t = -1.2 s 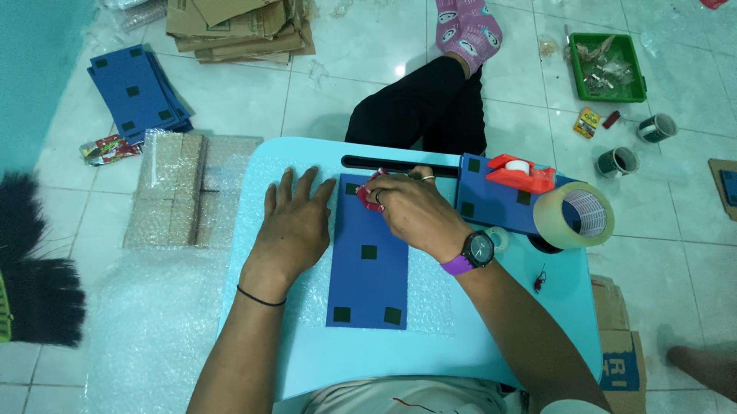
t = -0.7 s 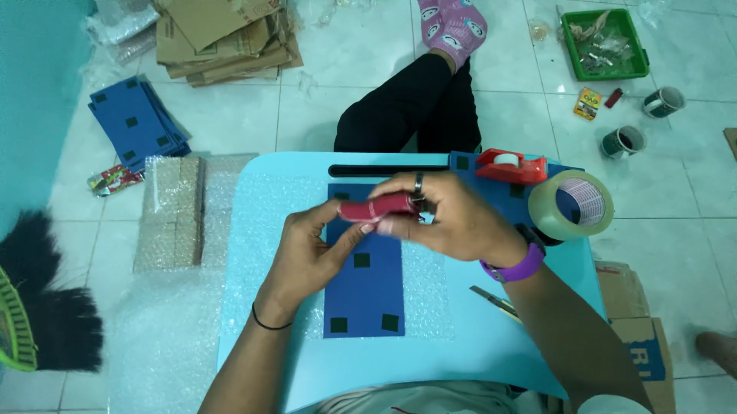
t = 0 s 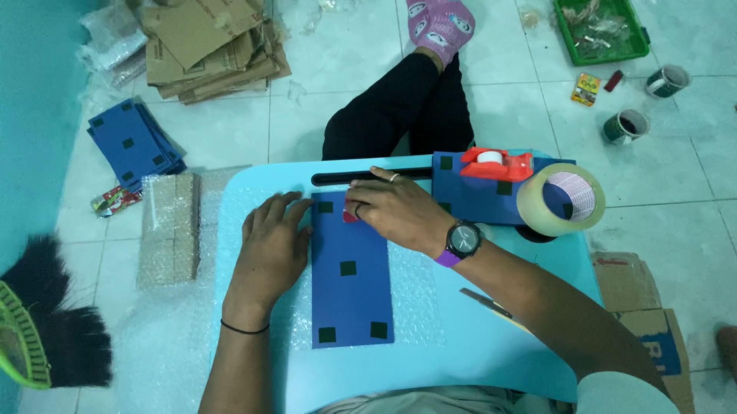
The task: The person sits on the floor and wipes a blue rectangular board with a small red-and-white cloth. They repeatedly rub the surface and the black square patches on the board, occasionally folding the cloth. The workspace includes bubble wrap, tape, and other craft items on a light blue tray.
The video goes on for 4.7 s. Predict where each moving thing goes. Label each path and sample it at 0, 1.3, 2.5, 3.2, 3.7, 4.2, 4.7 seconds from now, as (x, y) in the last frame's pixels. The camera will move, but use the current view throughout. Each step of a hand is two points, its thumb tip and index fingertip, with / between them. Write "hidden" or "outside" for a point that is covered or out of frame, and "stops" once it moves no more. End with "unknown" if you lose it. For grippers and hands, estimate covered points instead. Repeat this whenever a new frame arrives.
small red-and-white cloth: (351, 213) (350, 219) (374, 212) (380, 209) stops
right hand: (362, 210)/(356, 213) (352, 216)/(356, 223) (384, 221)/(374, 206) (394, 211)/(385, 206) (395, 209)/(383, 205) (390, 209)/(384, 203) (387, 212)/(379, 206)

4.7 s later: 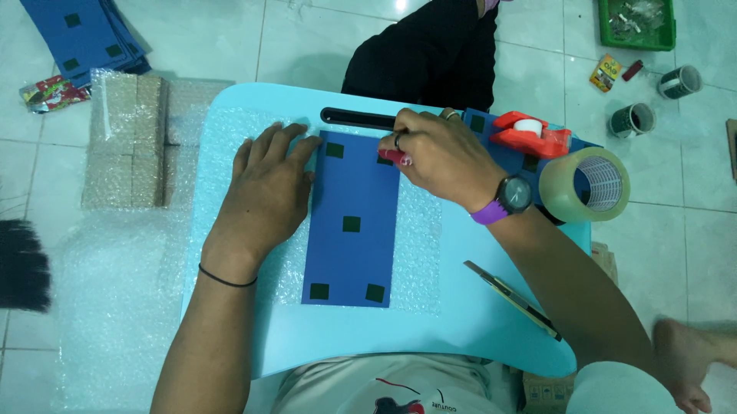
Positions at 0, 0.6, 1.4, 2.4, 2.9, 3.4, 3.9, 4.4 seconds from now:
small red-and-white cloth: (395, 155) (394, 160) (398, 160) (405, 165) (404, 173) (397, 172) (396, 163) (417, 170)
right hand: (402, 160)/(393, 151) (406, 162)/(395, 153) (408, 162)/(394, 153) (415, 172)/(396, 157) (412, 176)/(398, 163) (402, 177)/(387, 161) (402, 168)/(383, 155) (419, 175)/(407, 164)

